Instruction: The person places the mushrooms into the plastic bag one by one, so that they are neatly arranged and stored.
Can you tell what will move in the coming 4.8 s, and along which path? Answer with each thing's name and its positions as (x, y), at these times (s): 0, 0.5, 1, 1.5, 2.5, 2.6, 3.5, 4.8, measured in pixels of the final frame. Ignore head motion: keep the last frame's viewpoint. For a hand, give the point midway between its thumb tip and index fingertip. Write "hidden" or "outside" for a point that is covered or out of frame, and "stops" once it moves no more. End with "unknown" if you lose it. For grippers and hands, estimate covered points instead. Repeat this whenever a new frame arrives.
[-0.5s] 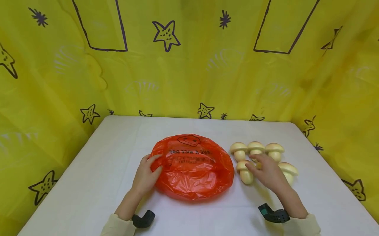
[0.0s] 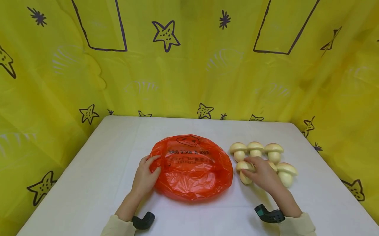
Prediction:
cream toy mushroom: (245, 172) (243, 172) (243, 172) (244, 171) (248, 166) (247, 165) (236, 158) (215, 153)
right hand: (246, 166) (243, 165) (241, 166) (243, 165) (248, 159) (247, 158) (235, 153) (215, 148)

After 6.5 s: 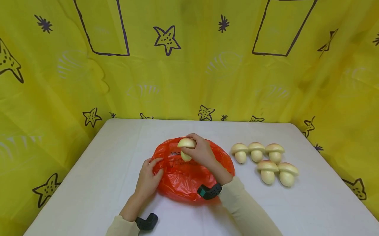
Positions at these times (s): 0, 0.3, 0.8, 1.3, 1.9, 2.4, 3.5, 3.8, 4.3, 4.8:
cream toy mushroom: (187, 148) (183, 149) (179, 151) (177, 153) stops
right hand: (186, 144) (183, 144) (179, 146) (177, 148) (177, 148) (175, 149) (181, 146) (187, 146) (194, 144) (201, 144)

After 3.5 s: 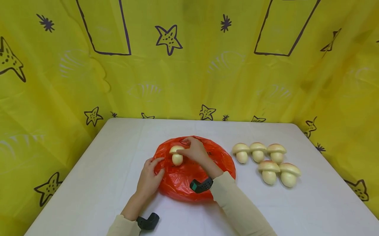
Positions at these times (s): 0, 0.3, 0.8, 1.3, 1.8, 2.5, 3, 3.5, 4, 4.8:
right hand: (183, 146) (188, 146) (195, 144) (203, 144) (213, 142) (227, 142) (240, 143) (253, 146) (264, 150) (276, 162)

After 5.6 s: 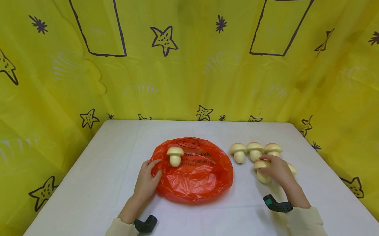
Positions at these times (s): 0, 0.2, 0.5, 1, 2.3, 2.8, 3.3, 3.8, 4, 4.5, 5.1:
cream toy mushroom: (263, 171) (262, 171) (262, 171) (263, 170) (260, 167) (254, 166) (243, 162) (230, 159) (226, 158) (216, 157) (207, 157)
right hand: (263, 165) (262, 166) (260, 166) (261, 165) (258, 160) (250, 159) (240, 156) (228, 153) (224, 152) (213, 152) (204, 151)

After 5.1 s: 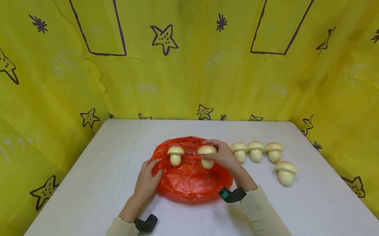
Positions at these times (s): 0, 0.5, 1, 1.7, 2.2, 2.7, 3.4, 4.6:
cream toy mushroom: (207, 156) (201, 155) (197, 155) (194, 156) stops
right hand: (205, 150) (198, 150) (194, 151) (192, 152) (190, 152) (190, 152) (189, 151) (202, 148)

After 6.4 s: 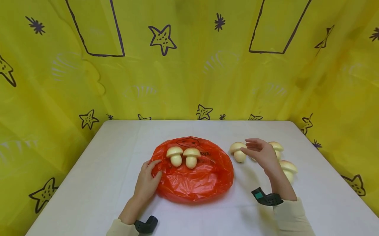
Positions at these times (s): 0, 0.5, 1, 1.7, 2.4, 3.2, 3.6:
cream toy mushroom: (287, 171) (287, 171) (287, 171) (287, 171) (285, 172) (282, 169) (269, 163)
right hand: (247, 144) (266, 144) (286, 146) (295, 155) (286, 164) (282, 161) (267, 156)

